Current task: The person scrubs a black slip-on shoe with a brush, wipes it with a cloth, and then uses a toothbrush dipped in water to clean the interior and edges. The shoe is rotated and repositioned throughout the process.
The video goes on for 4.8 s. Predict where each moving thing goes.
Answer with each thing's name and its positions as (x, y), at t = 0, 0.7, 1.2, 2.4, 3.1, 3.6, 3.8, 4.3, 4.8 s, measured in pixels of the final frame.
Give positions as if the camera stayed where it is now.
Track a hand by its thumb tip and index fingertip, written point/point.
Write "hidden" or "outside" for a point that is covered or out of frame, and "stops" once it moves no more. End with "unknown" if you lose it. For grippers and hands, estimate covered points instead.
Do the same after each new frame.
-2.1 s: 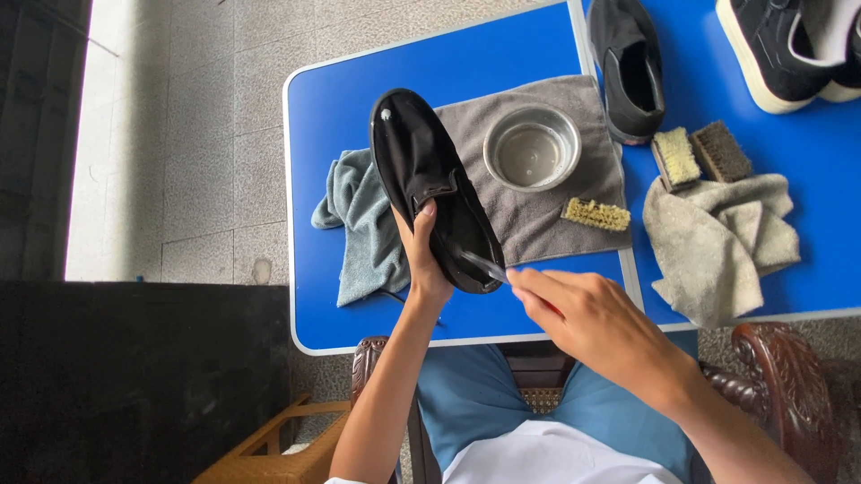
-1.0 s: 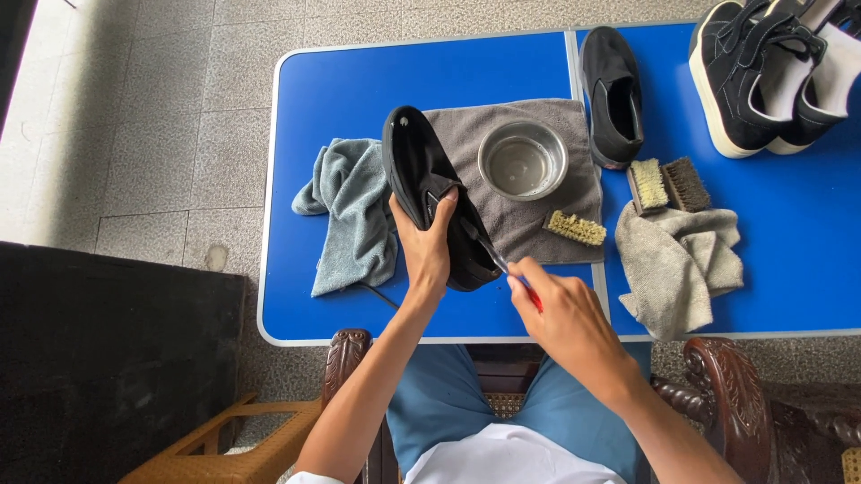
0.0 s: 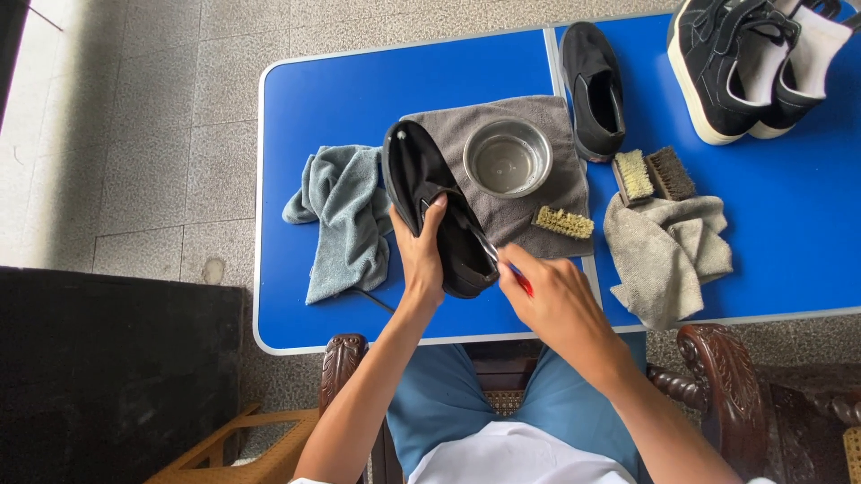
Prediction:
black slip-on shoe: (433, 204) (396, 198) (395, 195) (402, 195) (397, 185) (418, 201) (427, 202) (407, 197) (401, 203)
red and clear toothbrush: (496, 257) (517, 183) (540, 163) (485, 255) (488, 259) (506, 286) (516, 249) (500, 280) (506, 258)
left hand: (447, 193)/(414, 185) (402, 187)/(376, 182) (399, 188)/(375, 179) (423, 199)/(375, 180) (434, 200)/(372, 172) (450, 208)/(399, 173) (459, 213)/(408, 173) (434, 204)/(383, 179) (436, 212)/(377, 196)
right hand: (500, 263)/(495, 267) (522, 196)/(521, 192) (547, 186)/(544, 182) (488, 263)/(484, 262) (494, 271)/(488, 271) (507, 283)/(506, 291) (517, 264)/(516, 265) (507, 291)/(506, 293) (506, 267)/(506, 267)

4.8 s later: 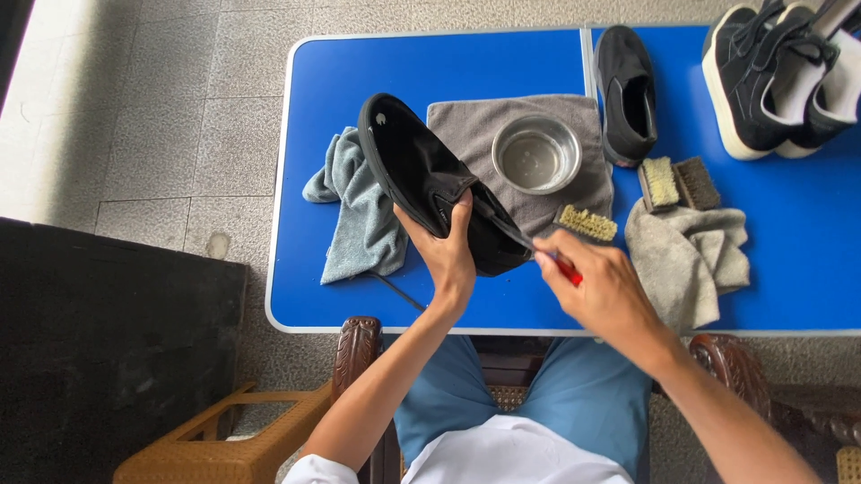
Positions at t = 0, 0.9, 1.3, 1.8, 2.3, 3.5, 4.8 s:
black slip-on shoe: (436, 184) (456, 192) (456, 195) (456, 193) (477, 203) (435, 170) (404, 176)
red and clear toothbrush: (537, 249) (521, 228) (520, 226) (524, 238) (538, 236) (534, 260) (548, 238)
left hand: (473, 195)/(411, 175) (485, 196)/(432, 176) (487, 195)/(433, 175) (487, 191)/(438, 175) (503, 198)/(452, 180) (470, 197)/(401, 163) (411, 219)/(386, 179)
right hand: (536, 258)/(535, 258) (524, 237)/(524, 242) (526, 233)/(525, 239) (530, 245)/(525, 244) (539, 248)/(535, 244) (544, 277)/(542, 277) (571, 267)/(554, 266)

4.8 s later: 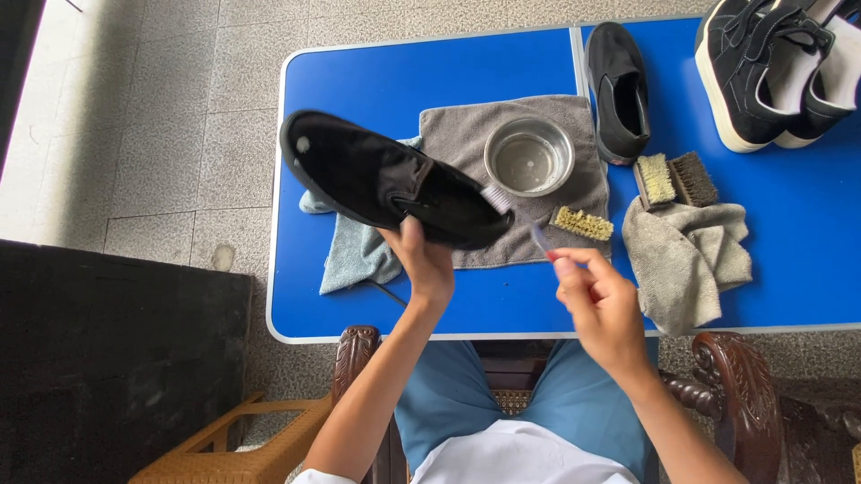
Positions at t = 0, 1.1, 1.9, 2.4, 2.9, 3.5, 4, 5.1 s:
black slip-on shoe: (393, 181) (499, 243) (497, 246) (504, 259) (500, 258) (512, 263) (483, 234) (440, 218)
red and clear toothbrush: (538, 237) (647, 214) (532, 254) (540, 236) (537, 257) (545, 226) (542, 233) (554, 159)
left hand: (400, 224)/(376, 185) (458, 224)/(504, 207) (459, 224)/(516, 203) (467, 220)/(521, 211) (471, 211)/(541, 203) (482, 208)/(555, 205) (443, 203)/(484, 192) (387, 180)/(451, 148)
right hand: (562, 265)/(546, 264) (630, 248)/(598, 269) (557, 307)/(542, 254) (574, 290)/(549, 238) (593, 307)/(554, 250) (567, 287)/(551, 229) (573, 282)/(556, 231) (568, 186)/(554, 161)

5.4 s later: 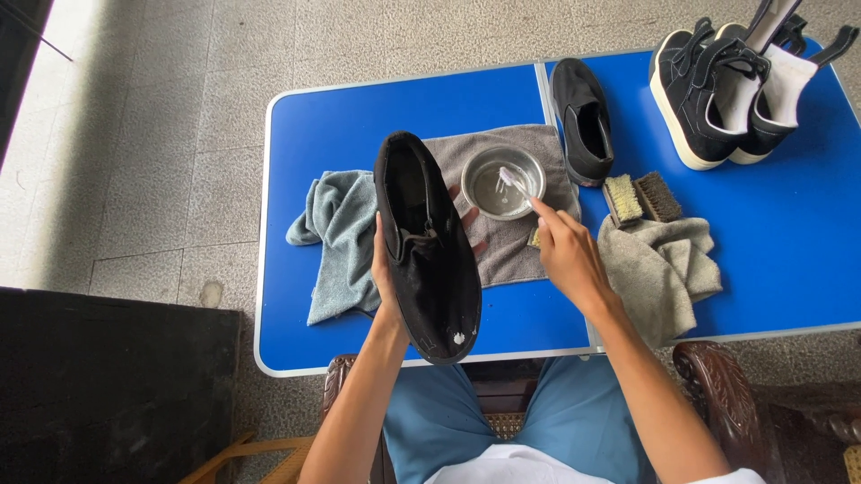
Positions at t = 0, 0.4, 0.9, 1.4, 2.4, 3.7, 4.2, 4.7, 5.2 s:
black slip-on shoe: (426, 247) (435, 247) (459, 252) (468, 256) (469, 267) (476, 280) (473, 277) (480, 279) (471, 270)
red and clear toothbrush: (530, 199) (534, 199) (524, 220) (529, 226) (517, 227) (510, 249) (492, 266) (500, 239) (494, 259)
left hand: (373, 211)/(432, 179) (381, 211)/(436, 183) (445, 222)/(432, 181) (460, 227)/(451, 183) (453, 227)/(455, 185) (428, 240)/(452, 217) (436, 242)/(490, 218) (437, 242)/(487, 229) (424, 237)/(495, 231)
right hand: (544, 222)/(532, 201) (547, 223)/(534, 201) (562, 254)/(537, 230) (552, 258)/(526, 228) (543, 276)/(520, 232) (536, 286)/(509, 256) (520, 296)/(492, 268) (523, 281)/(499, 245) (518, 305)/(499, 264)

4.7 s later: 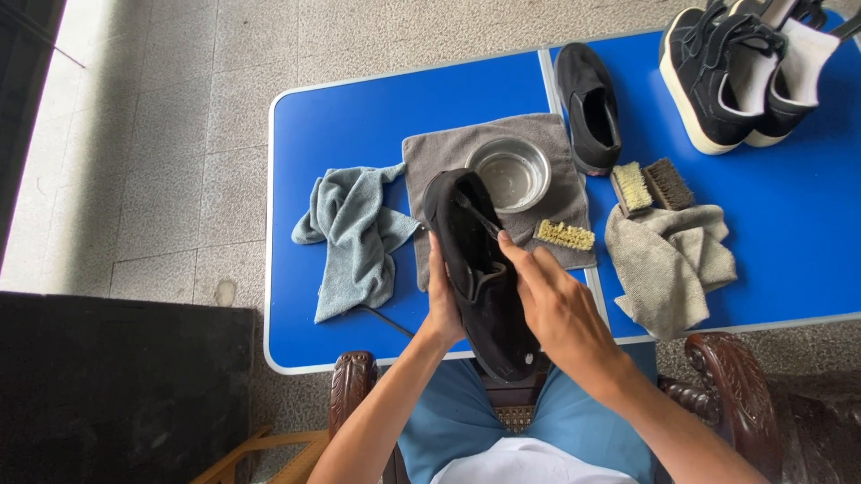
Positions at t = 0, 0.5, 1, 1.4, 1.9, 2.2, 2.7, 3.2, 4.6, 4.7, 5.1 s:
red and clear toothbrush: (496, 234) (491, 254) (493, 256) (493, 253) (504, 237) (491, 243) (500, 235) (508, 249) (503, 237) (501, 242) (501, 243)
left hand: (434, 237)/(487, 223) (421, 234)/(493, 225) (422, 236)/(490, 224) (426, 231)/(495, 223) (446, 229)/(459, 204) (432, 220)/(490, 215) (446, 219)/(494, 217) (439, 231)/(445, 203) (445, 221)/(466, 201) (441, 222)/(473, 205) (429, 232)/(462, 206)
right hand: (520, 276)/(496, 240) (517, 300)/(496, 259) (518, 299)/(498, 267) (516, 293)/(495, 266) (529, 279)/(508, 242) (522, 284)/(498, 250) (522, 274)/(502, 239) (533, 296)/(516, 251) (523, 278)/(503, 243) (519, 278)/(500, 250) (521, 294)/(504, 254)

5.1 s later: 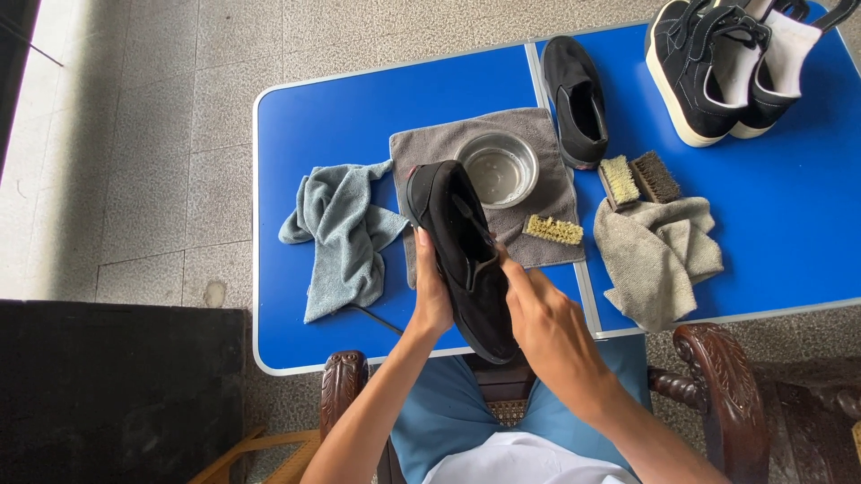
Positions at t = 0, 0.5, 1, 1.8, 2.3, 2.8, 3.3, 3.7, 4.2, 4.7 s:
black slip-on shoe: (463, 261) (454, 258) (453, 265) (467, 276) (447, 274) (455, 269) (415, 267) (424, 280) (416, 226) (371, 210)
red and clear toothbrush: (491, 241) (496, 262) (476, 258) (478, 243) (525, 187) (518, 173) (536, 183) (555, 184) (546, 206) (515, 199)
left hand: (418, 231)/(452, 204) (410, 232)/(432, 199) (410, 229)/(467, 210) (442, 223)/(470, 207) (384, 230)/(452, 210) (378, 240)/(437, 213) (343, 261)/(397, 224) (345, 263)/(395, 219) (368, 253)/(410, 205) (327, 247)/(392, 214)
right hand: (512, 291)/(495, 251) (523, 304)/(508, 270) (500, 289)/(474, 265) (496, 268)/(468, 245) (537, 204)/(521, 188) (532, 190)/(517, 182) (558, 191)/(553, 206) (510, 261)/(535, 214) (482, 249)/(519, 230) (522, 207)/(509, 234)

